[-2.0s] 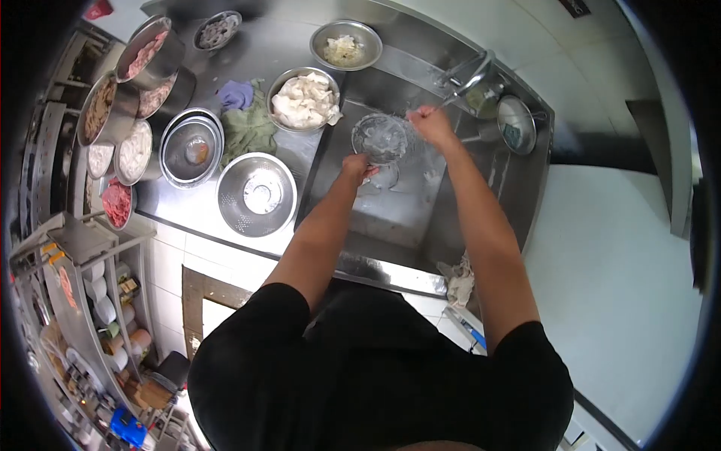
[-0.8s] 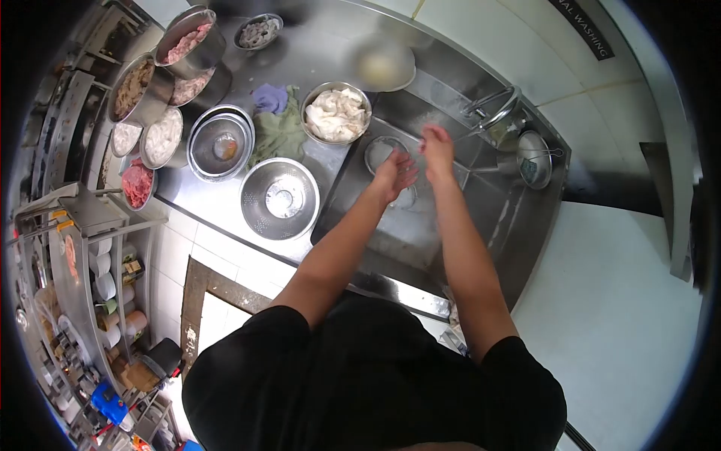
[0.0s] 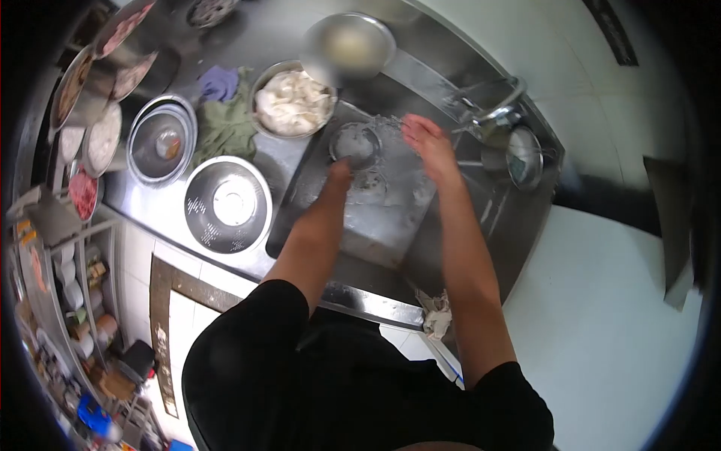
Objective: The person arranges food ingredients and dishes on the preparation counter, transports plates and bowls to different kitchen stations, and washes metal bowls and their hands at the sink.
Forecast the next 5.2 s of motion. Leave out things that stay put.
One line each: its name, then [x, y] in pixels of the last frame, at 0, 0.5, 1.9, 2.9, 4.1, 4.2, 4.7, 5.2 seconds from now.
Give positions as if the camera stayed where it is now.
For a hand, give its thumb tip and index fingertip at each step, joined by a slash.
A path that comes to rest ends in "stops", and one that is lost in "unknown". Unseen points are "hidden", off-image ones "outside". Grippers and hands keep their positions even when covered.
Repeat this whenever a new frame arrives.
steel bowl of white food pieces: [293, 100] [293, 100] [293, 100] [276, 78] [234, 31] [223, 27] [201, 16] [201, 16]
perforated steel colander: [228, 204] [228, 204] [397, 228] [384, 229] stops
stack of empty steel bowls: [162, 141] [162, 141] [357, 226] [338, 214] stops
small steel bowl of shrimp: [211, 11] [211, 11] [211, 11] [211, 11] [200, 4] outside outside outside
green cloth: [225, 127] [225, 127] [225, 127] [225, 127] [225, 127] [225, 127] [219, 156] [228, 182]
purple cloth: [219, 83] [219, 83] [219, 83] [219, 83] [219, 83] [219, 83] [194, 87] [192, 122]
left hand: [349, 156]/[353, 158] [423, 114]/[433, 121] [330, 218]/[315, 206] [196, 94]/[205, 95] [180, 26]/[178, 35] [181, 48]/[174, 51] [216, 161]/[202, 136] [196, 210]/[191, 191]
right hand: [415, 122]/[409, 118] [436, 119]/[428, 108] [406, 239]/[414, 237] [303, 83]/[305, 87] [242, 16]/[242, 17] [235, 13]/[235, 13] [191, 108]/[195, 91] [189, 183]/[194, 141]

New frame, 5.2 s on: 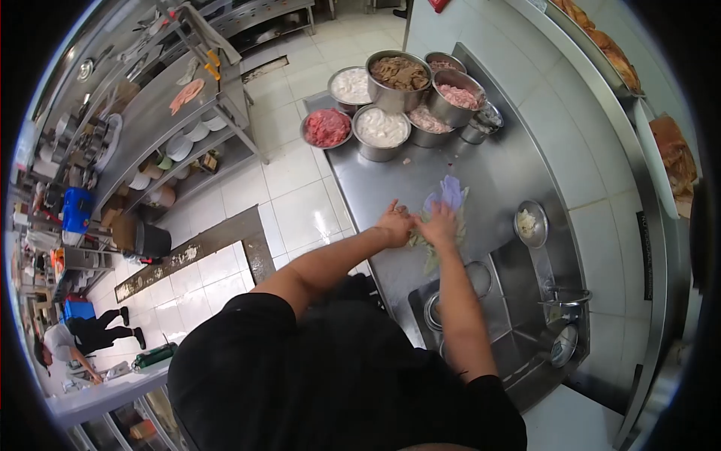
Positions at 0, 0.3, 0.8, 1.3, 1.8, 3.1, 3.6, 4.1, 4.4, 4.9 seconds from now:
green cloth: [437, 240] [430, 242] [433, 217] [435, 206] [428, 180] [386, 106] stops
purple cloth: [448, 193] [445, 206] [459, 208] [462, 207] [458, 190] [414, 107] stops
steel pot of brown meat: [398, 78] [398, 78] [398, 78] [398, 78] [398, 78] [408, 61] [337, 12] stops
steel pot of pink meat: [411, 66] [411, 66] [411, 66] [411, 66] [408, 73] [296, 61] [285, 67] [309, 92] [309, 88] [320, 87]
left hand: [408, 235]/[412, 222] [354, 206]/[352, 201] [285, 142]/[285, 142] [355, 49]/[354, 48] [393, 65]/[392, 64] [275, 69]/[277, 64] [260, 77]/[264, 69] [293, 99]/[307, 92] [282, 89]/[279, 83] [219, 122]/[216, 131]
right hand: [417, 218]/[437, 201] [423, 233]/[434, 218] [446, 213]/[455, 213] [447, 204]/[456, 208] [435, 177]/[453, 177] [413, 65]/[416, 68] [397, 112]/[399, 115] [380, 187]/[385, 189] [365, 195]/[366, 195] [556, 173]/[555, 173]

